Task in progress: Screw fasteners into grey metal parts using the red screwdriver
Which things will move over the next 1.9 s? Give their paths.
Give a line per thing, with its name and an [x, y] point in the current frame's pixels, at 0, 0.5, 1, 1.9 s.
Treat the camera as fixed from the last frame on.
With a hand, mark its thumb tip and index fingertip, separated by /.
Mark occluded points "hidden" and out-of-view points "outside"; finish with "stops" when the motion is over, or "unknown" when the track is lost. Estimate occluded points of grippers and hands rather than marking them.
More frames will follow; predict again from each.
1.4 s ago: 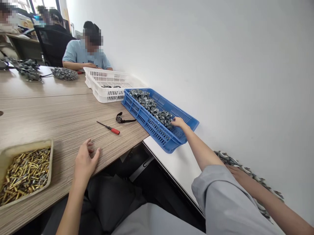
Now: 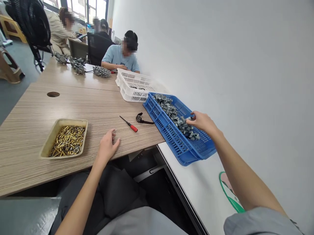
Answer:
handful of grey metal parts: [192, 118] [122, 129] [120, 131] [118, 130]
left hand: [119, 138]/[116, 130] [125, 139]/[115, 122] [119, 136]/[118, 127] [122, 135]/[115, 126]
right hand: [186, 121]/[189, 115] [125, 127]/[125, 121] [125, 126]/[124, 122] [132, 126]/[133, 123]

